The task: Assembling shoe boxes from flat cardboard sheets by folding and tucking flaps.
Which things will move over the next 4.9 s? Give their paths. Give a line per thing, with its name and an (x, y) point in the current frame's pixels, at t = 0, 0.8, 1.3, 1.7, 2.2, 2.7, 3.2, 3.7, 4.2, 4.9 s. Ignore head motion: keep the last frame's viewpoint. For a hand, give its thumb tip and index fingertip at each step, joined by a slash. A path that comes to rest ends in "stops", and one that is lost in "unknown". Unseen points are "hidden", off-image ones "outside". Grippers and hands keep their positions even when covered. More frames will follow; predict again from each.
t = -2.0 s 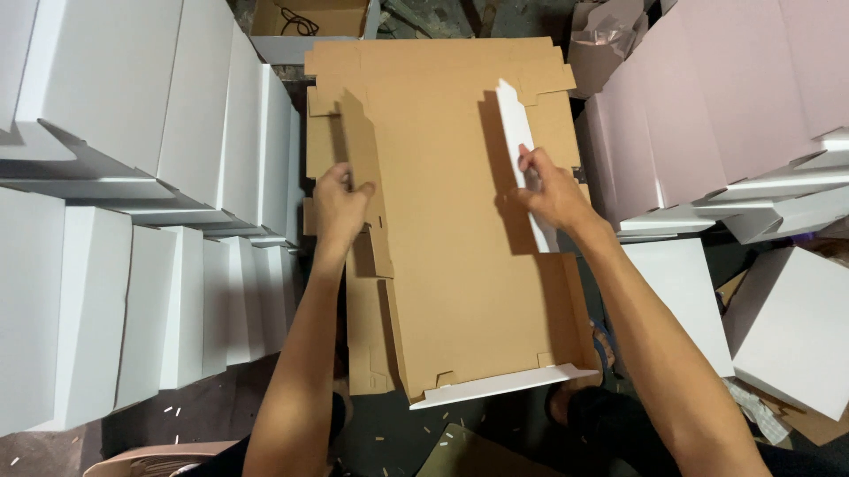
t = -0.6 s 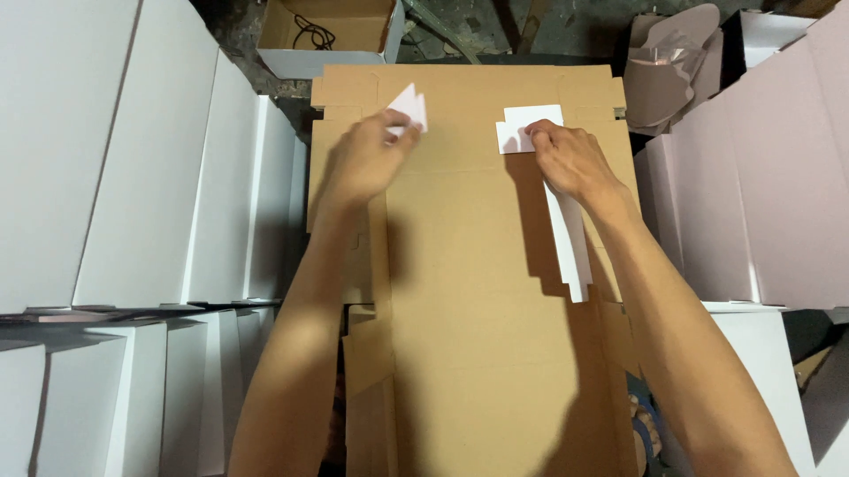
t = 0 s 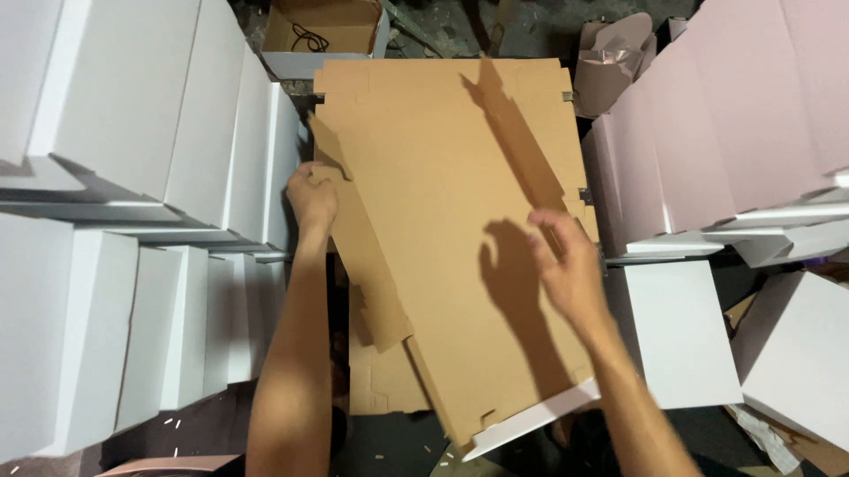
white and brown cardboard shoe box: (458, 272) (508, 332) (521, 356) (503, 365) (475, 371) (469, 339) (491, 344) (486, 352) (480, 359) (508, 361)
left hand: (324, 183)/(322, 165) (330, 401)/(347, 396) (389, 433)/(394, 432) (385, 446)/(385, 456) (466, 371)/(429, 315) (473, 281)/(463, 243) (469, 273)/(448, 237) (351, 310)/(347, 280) outside/(301, 419) (340, 436)/(344, 433)
right hand: (534, 235)/(529, 216) (548, 412)/(556, 417) (540, 451)/(544, 451) (520, 463)/(525, 463) (554, 467)/(529, 446) (529, 249)/(532, 246) (452, 241)/(452, 242) (513, 284)/(506, 242) (579, 444)/(525, 418) (559, 455)/(568, 461)

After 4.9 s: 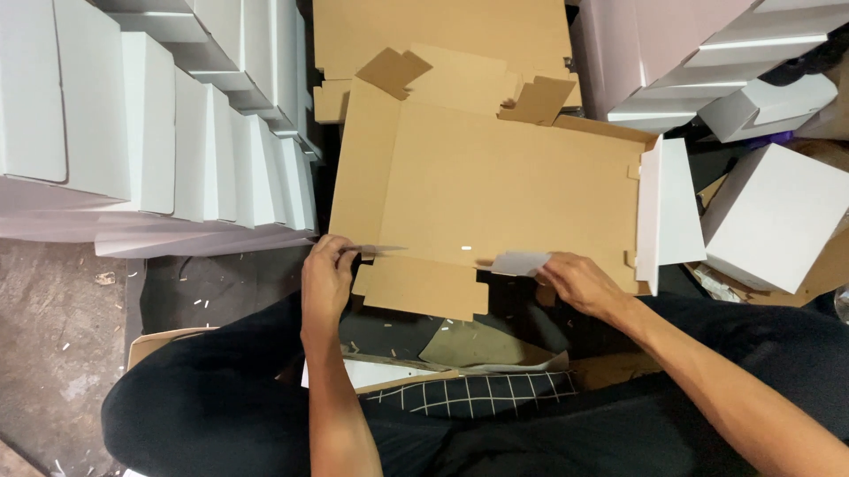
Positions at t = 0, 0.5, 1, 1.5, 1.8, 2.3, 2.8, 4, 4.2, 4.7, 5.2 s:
white and brown cardboard shoe box: (494, 188) (520, 169) (504, 156) (500, 149) (498, 149) (478, 148) (478, 150) (462, 129) (461, 124) (472, 126) (452, 126)
left hand: (353, 250)/(356, 249) (419, 262)/(411, 268) (426, 263)/(420, 271) (434, 253)/(429, 262) (445, 253)/(447, 251) (445, 254)/(447, 256) (442, 252)/(445, 249) (484, 225)/(480, 228) (498, 226)/(497, 202) (429, 266)/(393, 249) (429, 263)/(408, 251)
right hand: (537, 272)/(545, 279) (540, 259)/(539, 263) (515, 250)/(515, 252) (502, 247)/(501, 247) (492, 248)/(495, 245) (480, 253)/(482, 253) (465, 258)/(459, 246) (501, 226)/(504, 216) (511, 230)/(511, 221) (522, 226)/(513, 218) (520, 218)/(506, 211)

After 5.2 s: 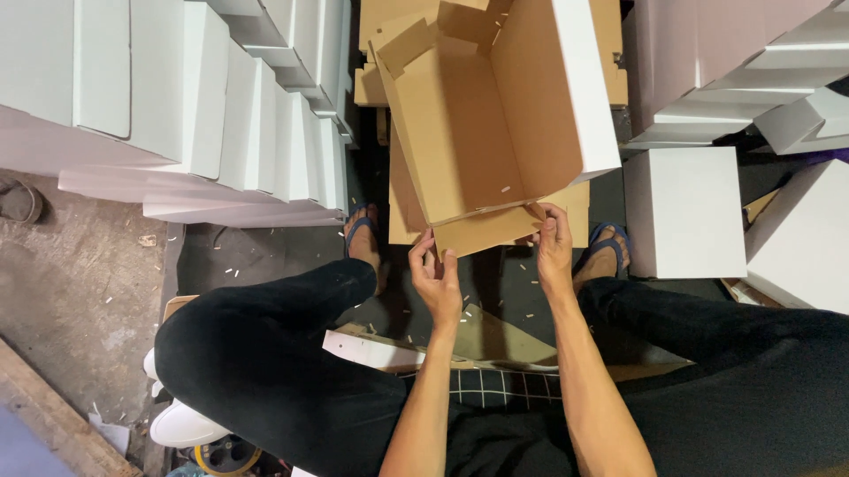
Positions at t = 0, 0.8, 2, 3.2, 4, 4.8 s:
white and brown cardboard shoe box: (491, 117) (485, 118) (484, 113) (472, 94) (479, 100) (487, 102)
left hand: (454, 252)/(435, 239) (430, 243)/(416, 200) (528, 217)/(535, 184) (549, 151)/(542, 143) (449, 224)/(469, 220) (464, 222)/(483, 216)
right hand: (552, 215)/(537, 207) (549, 206)/(540, 197) (532, 206)/(538, 195) (521, 177)/(546, 169) (467, 223)/(498, 203) (478, 222)/(509, 201)

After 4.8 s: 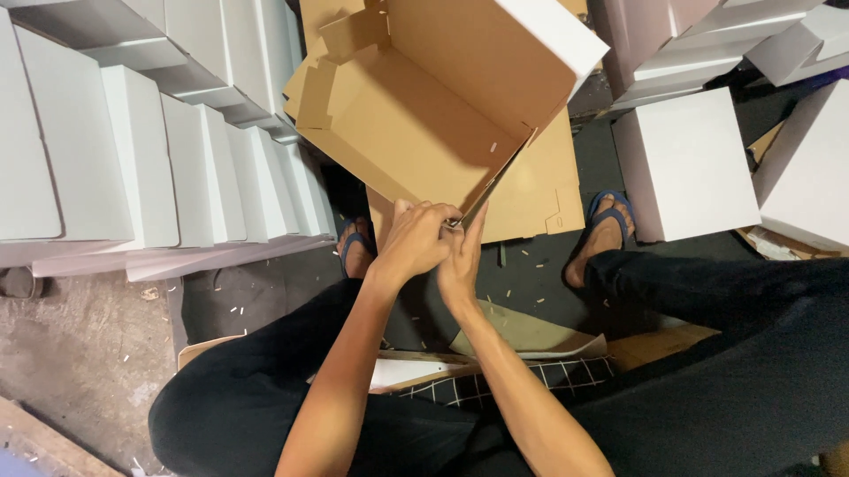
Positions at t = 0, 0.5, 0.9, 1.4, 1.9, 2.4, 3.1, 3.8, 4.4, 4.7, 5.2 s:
white and brown cardboard shoe box: (444, 103) (436, 95) (442, 91) (456, 92) (470, 150) (449, 127) (454, 117) (446, 110) (443, 96) (435, 102) (433, 81)
left hand: (444, 234)/(464, 223) (451, 222)/(462, 227) (456, 215)/(461, 223) (468, 230)/(482, 226) (350, 230)/(383, 216) (399, 217)/(403, 207) (421, 240)/(406, 234) (425, 250)/(407, 206) (415, 227)/(412, 197) (438, 213)/(459, 183) (436, 185)/(447, 171)
right hand: (460, 231)/(488, 202) (461, 230)/(486, 200) (467, 210)/(486, 194) (506, 214)/(511, 195) (583, 121)/(576, 103) (472, 261)/(465, 216) (519, 242)/(541, 232) (531, 229)/(535, 195) (541, 207)/(535, 174) (504, 190)/(502, 168) (499, 181)/(495, 177)

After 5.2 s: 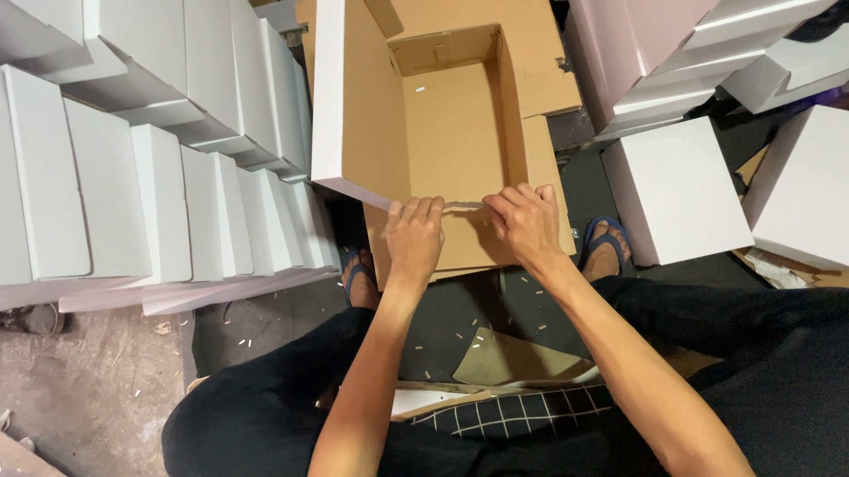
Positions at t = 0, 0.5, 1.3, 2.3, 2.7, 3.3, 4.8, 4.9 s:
white and brown cardboard shoe box: (424, 122) (434, 126) (450, 133) (461, 123) (462, 121) (455, 119) (439, 122) (449, 116)
left hand: (432, 215)/(441, 201) (437, 209)/(448, 198) (462, 230)/(475, 204) (428, 240)/(422, 220) (425, 227)/(422, 211) (448, 232)/(427, 209) (521, 197)/(536, 195) (516, 203)/(536, 194)
right hand: (490, 209)/(487, 205) (484, 212)/(480, 207) (562, 221)/(579, 203) (528, 220)/(535, 200) (531, 214)/(533, 198) (536, 198)/(543, 172) (540, 195)/(552, 166) (547, 190)/(543, 153)

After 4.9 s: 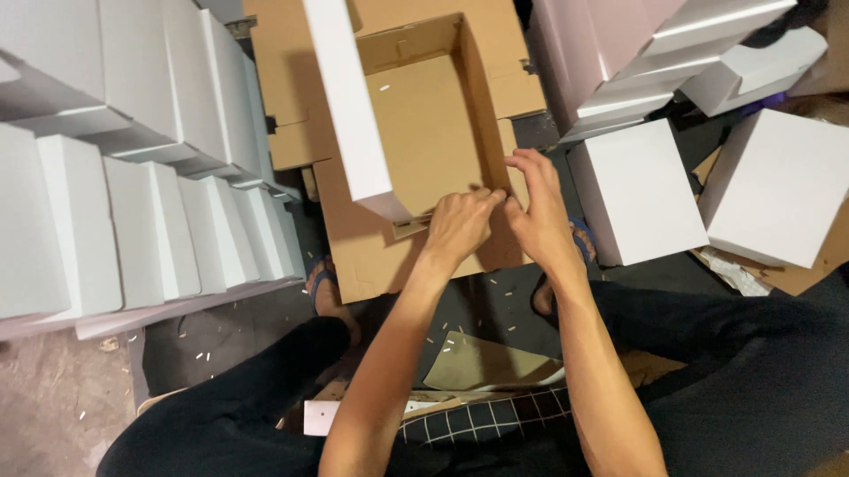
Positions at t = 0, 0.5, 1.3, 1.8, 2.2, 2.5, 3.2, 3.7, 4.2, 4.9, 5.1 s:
white and brown cardboard shoe box: (409, 122) (416, 132) (423, 129) (436, 161) (451, 175) (453, 172) (455, 185) (460, 181) (431, 189) (410, 217) (455, 216)
left hand: (481, 211)/(501, 202) (455, 245)/(452, 237) (389, 232)/(377, 231) (374, 228)/(352, 214) (355, 231)/(358, 226) (358, 221)/(363, 228) (410, 300)/(392, 297) (399, 289)/(400, 285) (303, 322)/(317, 310) (351, 253)/(289, 195) (394, 266)/(331, 233)
right hand: (510, 201)/(505, 163) (402, 224)/(405, 220) (392, 230)/(402, 231) (368, 217)/(351, 213) (361, 206)/(366, 211) (361, 193)/(377, 193) (403, 291)/(397, 292) (400, 287)/(408, 292) (470, 305)/(465, 316) (525, 278)/(530, 229) (527, 242)/(581, 201)

